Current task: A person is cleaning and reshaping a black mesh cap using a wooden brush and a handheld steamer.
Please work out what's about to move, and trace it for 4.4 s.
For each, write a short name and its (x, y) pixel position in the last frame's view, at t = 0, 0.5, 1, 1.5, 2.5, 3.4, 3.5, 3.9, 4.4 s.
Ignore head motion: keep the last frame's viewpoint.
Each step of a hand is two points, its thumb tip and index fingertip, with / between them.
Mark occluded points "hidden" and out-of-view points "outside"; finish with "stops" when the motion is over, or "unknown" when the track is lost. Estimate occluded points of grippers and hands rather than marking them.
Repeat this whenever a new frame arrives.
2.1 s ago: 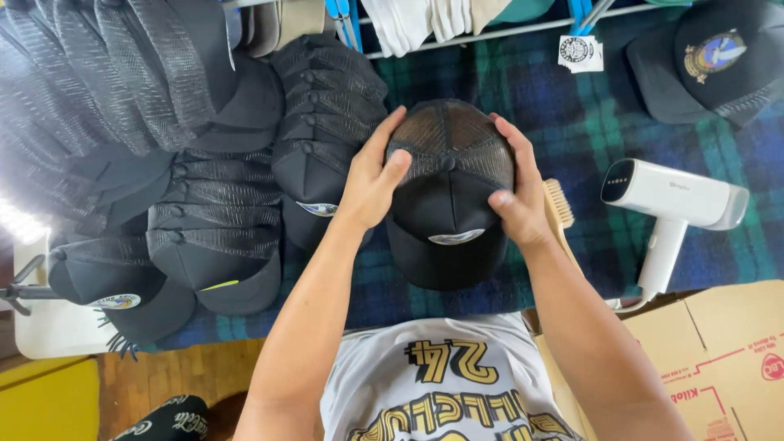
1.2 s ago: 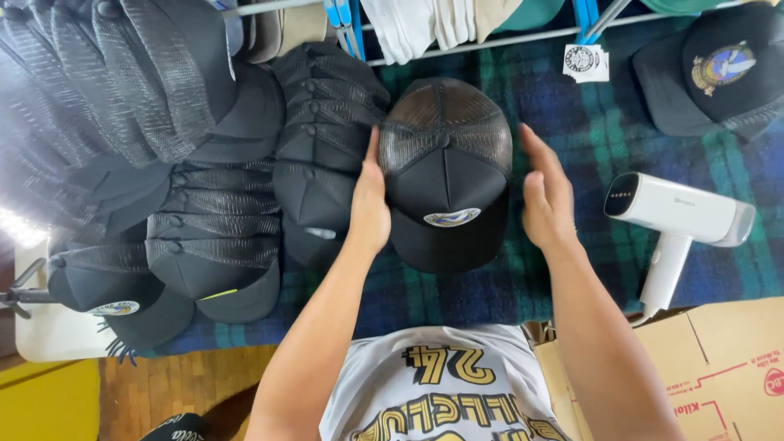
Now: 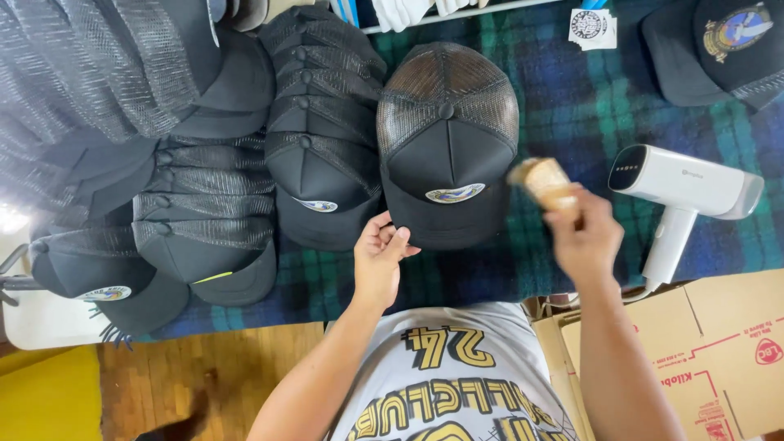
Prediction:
wooden brush: (554, 196) (433, 239) (395, 234) (541, 210) (420, 236) (511, 229) (551, 208) (546, 180) (546, 108)
left hand: (403, 230)/(398, 213) (342, 229)/(393, 213) (323, 238)/(389, 224) (381, 234)/(405, 221) (341, 226)/(399, 217) (325, 228)/(405, 208) (328, 227)/(406, 209) (409, 239)/(411, 222) (410, 236)/(413, 226)
right hand: (549, 208)/(574, 195) (452, 262)/(453, 243) (418, 257)/(411, 223) (546, 225)/(561, 214) (432, 259)/(433, 231) (519, 246)/(527, 231) (562, 227)/(575, 205) (554, 198)/(561, 183) (559, 132)/(571, 99)

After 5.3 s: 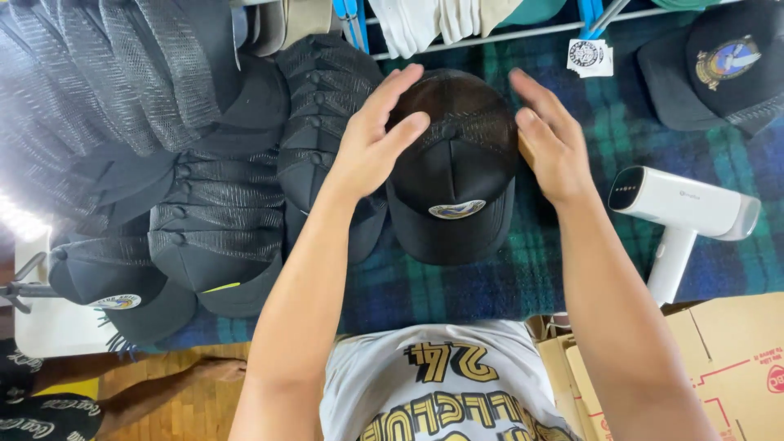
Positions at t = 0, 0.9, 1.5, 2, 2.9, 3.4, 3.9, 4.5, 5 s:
white handheld steamer: (682, 212) (682, 212) (681, 208) (629, 273) (569, 245) (498, 289) (390, 273) (439, 291) (567, 247)
left hand: (423, 115)/(419, 70) (381, 131)/(385, 104) (414, 246)/(411, 228) (413, 245)/(413, 230) (410, 246)/(412, 226) (352, 242)/(400, 230) (322, 251)/(369, 224) (336, 247)/(373, 222) (402, 248)/(399, 229)
right hand: (519, 110)/(517, 78) (583, 164)/(595, 148) (663, 258)/(655, 247) (584, 299)/(586, 292) (547, 272)/(555, 263) (489, 319)/(510, 288) (433, 308)/(432, 289) (474, 341)/(474, 307) (541, 273)/(537, 289)

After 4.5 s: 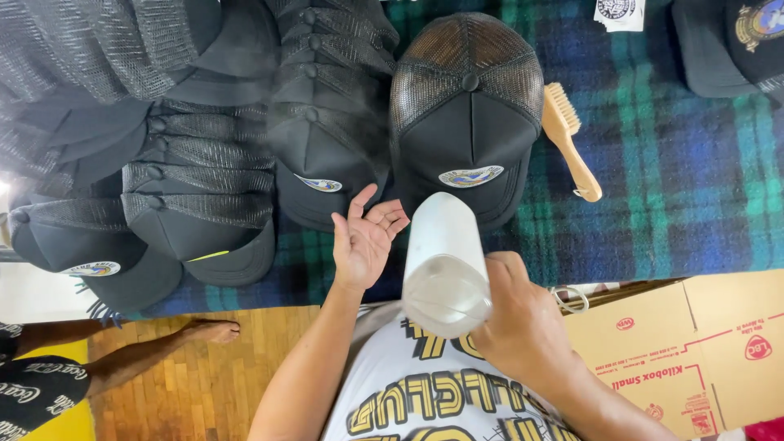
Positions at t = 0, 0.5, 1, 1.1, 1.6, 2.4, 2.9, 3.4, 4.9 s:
black mesh cap with round eagle patch: (467, 120) (462, 123) (460, 122) (462, 122) (462, 125) (453, 128) (471, 118) (467, 122) (460, 126)
white handheld steamer: (446, 263) (584, 219) (533, 259) (538, 256) (594, 215) (561, 140) (358, 205) (372, 231) (581, 231)
left hand: (334, 214)/(374, 187) (405, 217)/(401, 195) (402, 217)/(403, 203) (402, 218)/(404, 204) (403, 219)/(406, 206) (405, 217)/(408, 206) (385, 214)/(400, 200) (329, 211)/(377, 187) (412, 216)/(422, 205)
right hand: (481, 316)/(482, 280) (553, 246)/(547, 262) (535, 288)/(539, 273) (535, 277)/(534, 271) (553, 228)/(534, 251) (546, 208)/(586, 134) (404, 217)/(426, 221) (392, 264)/(423, 246) (549, 247)/(539, 278)

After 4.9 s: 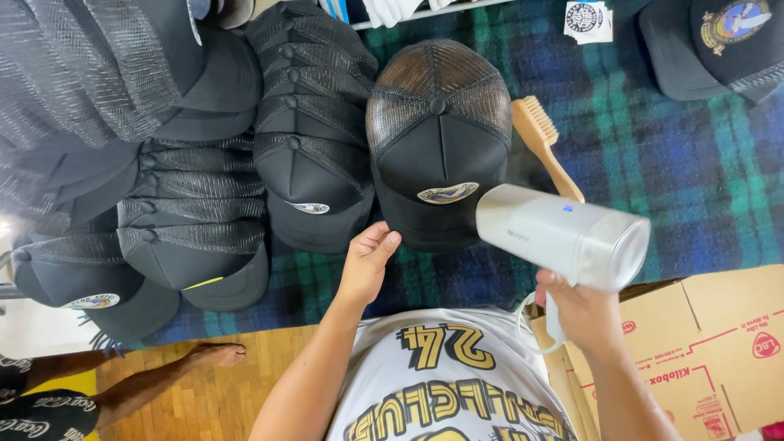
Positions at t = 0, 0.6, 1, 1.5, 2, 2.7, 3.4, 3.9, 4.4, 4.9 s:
white handheld steamer: (562, 238) (495, 280) (380, 259) (492, 277) (596, 207) (606, 138) (568, 232) (570, 235) (688, 192) (695, 168)
left hand: (400, 232)/(410, 220) (344, 229)/(383, 211) (297, 245)/(356, 215) (358, 232)/(379, 215) (394, 231)/(389, 214) (395, 231)/(395, 210) (392, 230)/(395, 214) (390, 229)/(393, 216) (392, 233)/(390, 210) (372, 203)/(352, 154)
right hand: (535, 255)/(528, 286) (496, 339)/(524, 288) (414, 291)/(432, 272) (501, 330)/(521, 282) (576, 249)/(575, 191) (595, 194)/(577, 156) (558, 246)/(541, 271) (540, 252)/(533, 267) (639, 241)/(648, 222) (662, 192)/(689, 214)

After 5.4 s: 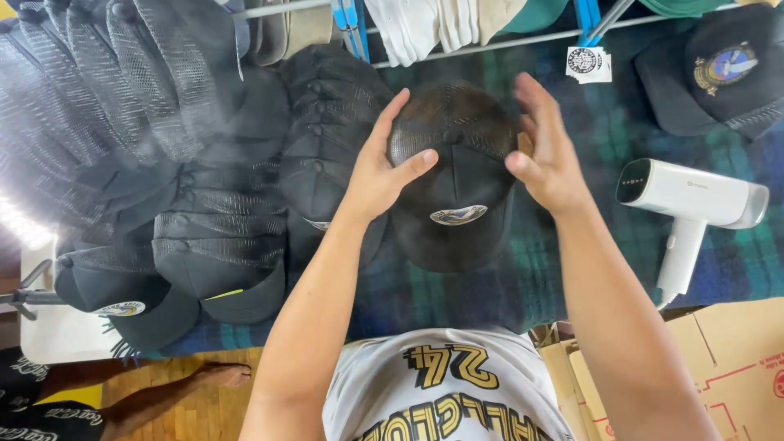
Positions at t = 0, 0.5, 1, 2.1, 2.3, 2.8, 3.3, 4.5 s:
black mesh cap with round eagle patch: (452, 174) (457, 171) (467, 110) (406, 108) (405, 104) (425, 113) (428, 111) (424, 184)
left hand: (434, 151)/(409, 93) (433, 141)/(435, 118) (345, 110)/(360, 159) (395, 181)/(425, 145) (401, 185)/(435, 146) (351, 141)/(390, 119) (341, 136)/(365, 109) (324, 198)/(345, 167)
right hand: (513, 156)/(524, 81) (476, 143)/(480, 106) (429, 276)/(552, 177) (413, 243)/(478, 180) (420, 240)/(477, 182) (496, 198)/(525, 135) (494, 205)/(521, 146) (478, 281)/(507, 216)

